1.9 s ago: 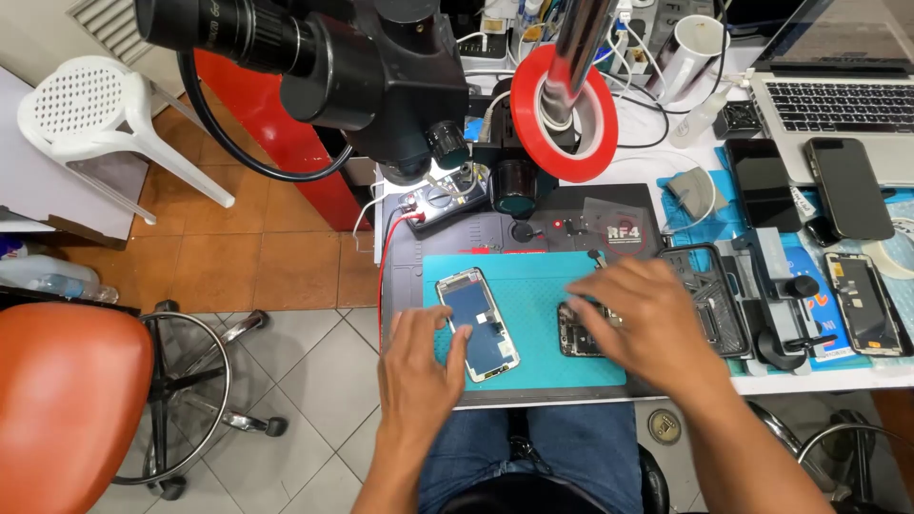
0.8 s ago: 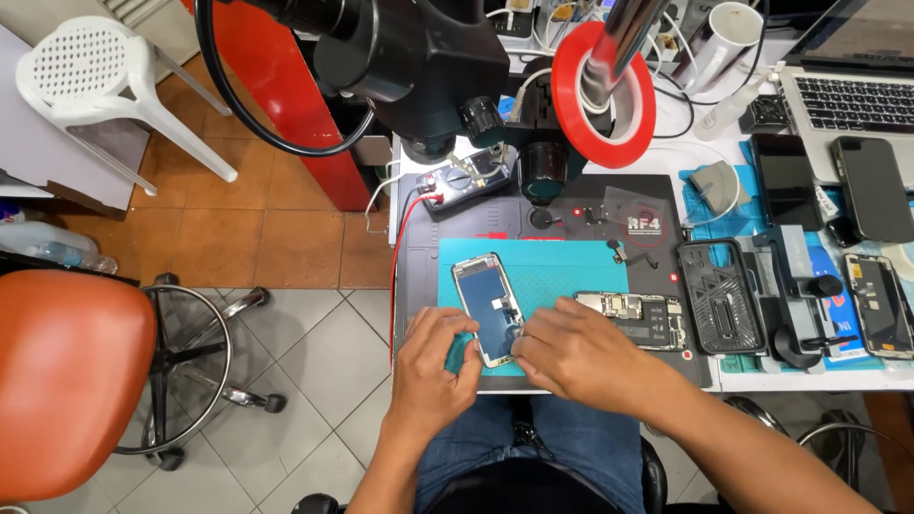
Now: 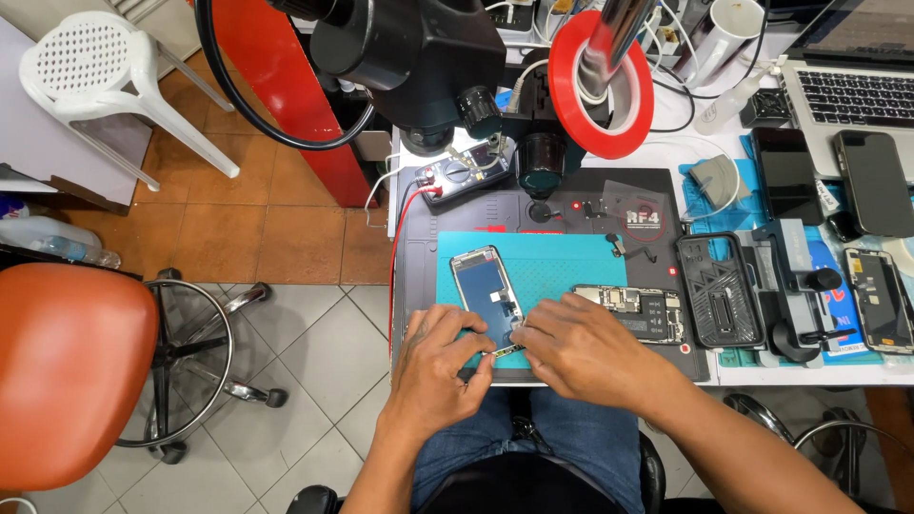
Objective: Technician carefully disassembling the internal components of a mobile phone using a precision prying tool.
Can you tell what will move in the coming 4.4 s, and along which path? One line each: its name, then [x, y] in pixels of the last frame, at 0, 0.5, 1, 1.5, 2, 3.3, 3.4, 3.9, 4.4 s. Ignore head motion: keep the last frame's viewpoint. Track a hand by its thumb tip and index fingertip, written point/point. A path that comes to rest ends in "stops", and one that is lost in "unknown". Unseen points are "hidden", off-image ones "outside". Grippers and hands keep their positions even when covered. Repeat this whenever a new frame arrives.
left hand: [489, 353]/[487, 351] [495, 357]/[491, 357] [496, 354]/[495, 350] [495, 349]/[490, 351] [493, 354]/[491, 352] [493, 358]/[489, 348] [494, 359]/[489, 343] [493, 356]/[490, 338] [491, 354]/[490, 326]
right hand: [529, 350]/[520, 341] [525, 352]/[521, 347] [520, 346]/[517, 341] [516, 344]/[518, 341] [519, 347]/[516, 343] [529, 345]/[523, 337] [541, 330]/[539, 322] [656, 212]/[648, 193] [626, 259]/[636, 244]

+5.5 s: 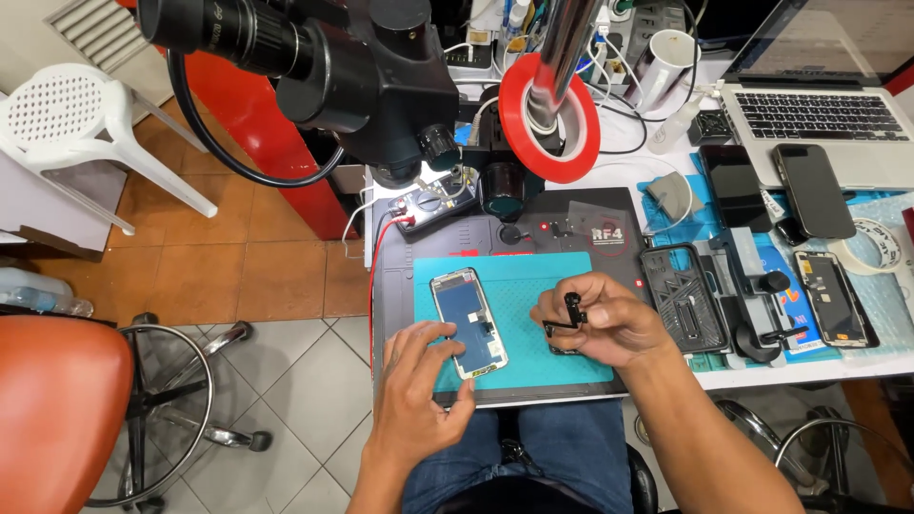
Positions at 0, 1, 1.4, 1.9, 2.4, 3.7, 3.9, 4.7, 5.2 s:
black earpiece flex cable: [566, 317] [546, 303] [536, 305] [534, 298] [534, 298] [534, 298] [534, 298] [531, 304] [511, 333]
left hand: [469, 379]/[462, 352] [445, 357]/[447, 340] [447, 356]/[449, 339] [449, 356]/[451, 340] [453, 356]/[453, 340] [454, 355]/[454, 340] stops
right hand: [588, 320]/[574, 324] [544, 308]/[551, 299] [538, 314]/[539, 300] [596, 311]/[598, 289] [597, 360]/[603, 296] [592, 328]/[630, 301] [584, 332]/[624, 297] [536, 313]/[533, 300] [513, 344]/[517, 336]

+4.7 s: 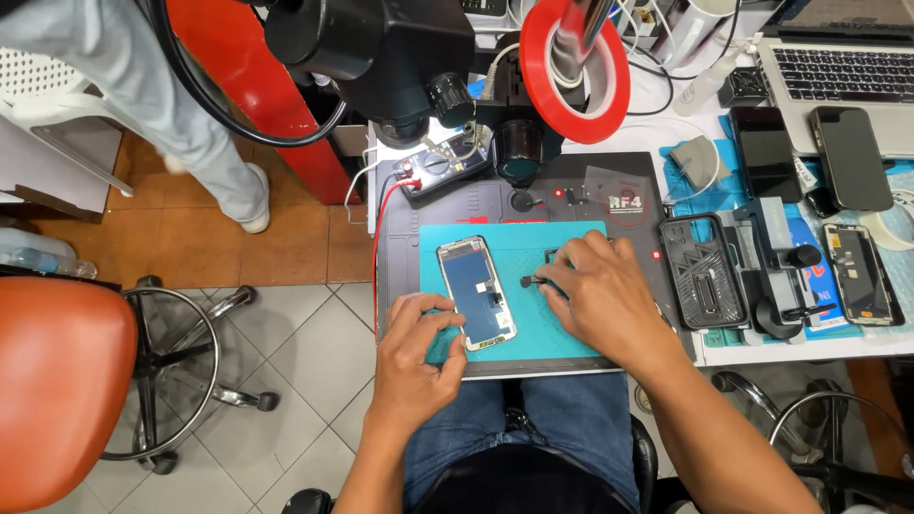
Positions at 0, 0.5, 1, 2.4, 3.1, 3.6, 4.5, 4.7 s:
black earpiece flex cable: [540, 278] [518, 308] [488, 330] stops
left hand: [458, 333]/[462, 322] [460, 334]/[462, 322] [482, 346]/[477, 332] [479, 345]/[475, 337] [477, 343]/[475, 337] [475, 343]/[475, 335] stops
right hand: [544, 287]/[542, 274] [520, 320]/[525, 312] [490, 341]/[494, 327] [532, 333]/[519, 321] [512, 356]/[506, 354] [503, 359]/[494, 347] stops

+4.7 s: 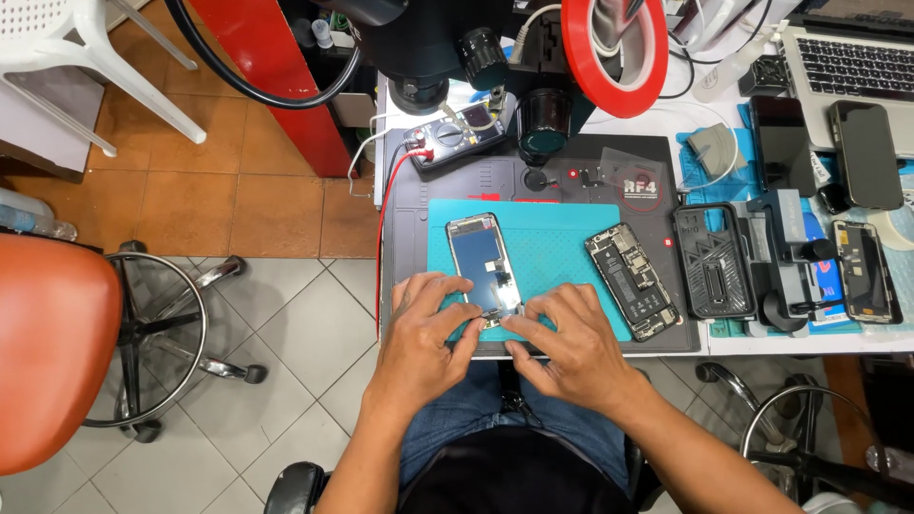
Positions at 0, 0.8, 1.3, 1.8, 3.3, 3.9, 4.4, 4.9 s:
black phone case: [714, 260] [714, 260] [714, 260] [714, 260] [714, 260] [714, 260] [714, 260] [701, 244]
right hand: [510, 339]/[501, 324] [510, 339]/[503, 327] [510, 338]/[499, 325] [510, 339]/[499, 326] [512, 338]/[511, 320] [533, 337]/[536, 321] [760, 245]/[768, 223] [677, 257]/[727, 201]

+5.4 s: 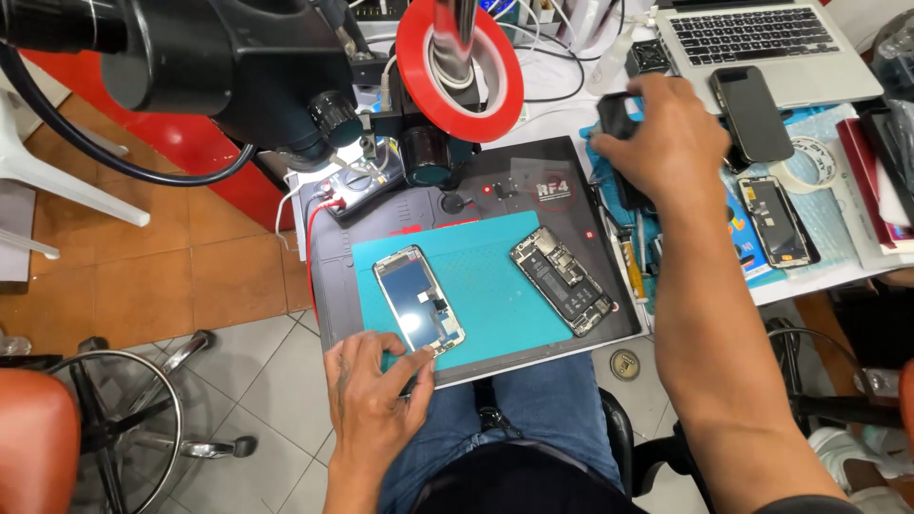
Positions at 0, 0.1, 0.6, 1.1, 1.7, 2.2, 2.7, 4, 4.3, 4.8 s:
black phone case: [626, 143] [605, 144] [581, 139] stops
yellow-handled screwdriver: [633, 268] [633, 268] [633, 268] [633, 268] [633, 268] [633, 268] [643, 219] [617, 203] stops
right hand: [597, 139]/[636, 88] [577, 142]/[609, 95] [667, 227]/[660, 205] [654, 225]/[649, 203] [633, 194]/[628, 188] [653, 270]/[648, 264] [648, 257]/[658, 234] [632, 243]/[639, 220] [661, 223]/[677, 192] [466, 288]/[468, 269]

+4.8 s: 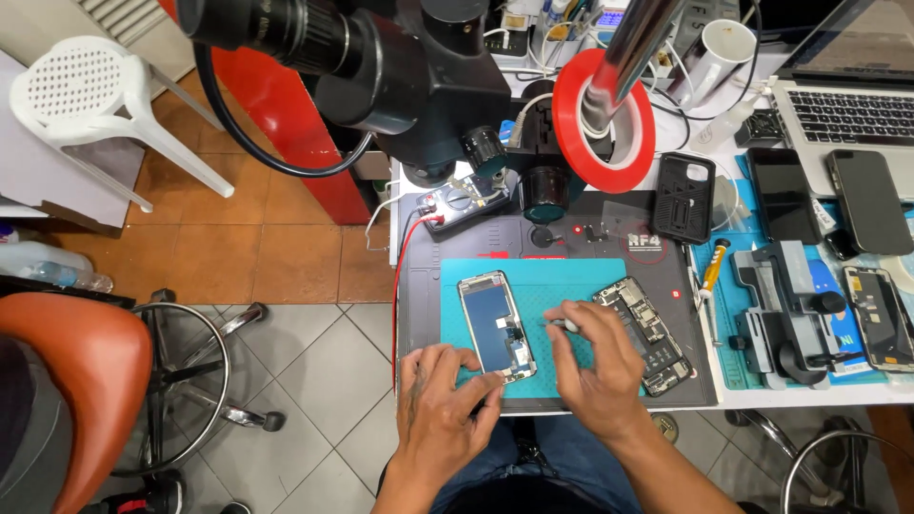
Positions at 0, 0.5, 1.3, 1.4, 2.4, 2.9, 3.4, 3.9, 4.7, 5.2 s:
silver precision screwdriver: [566, 324] [546, 247] [559, 257] [571, 281] [547, 351] [548, 351] [548, 352] [549, 352] [560, 370] [558, 371]
right hand: [554, 325]/[562, 308] [538, 251]/[542, 238] [551, 260]/[564, 245] [560, 285]/[585, 261] [544, 360]/[563, 315] [546, 361]/[563, 318] [544, 362]/[562, 319] [545, 362]/[562, 319] [556, 381]/[579, 351] [553, 382]/[572, 357]

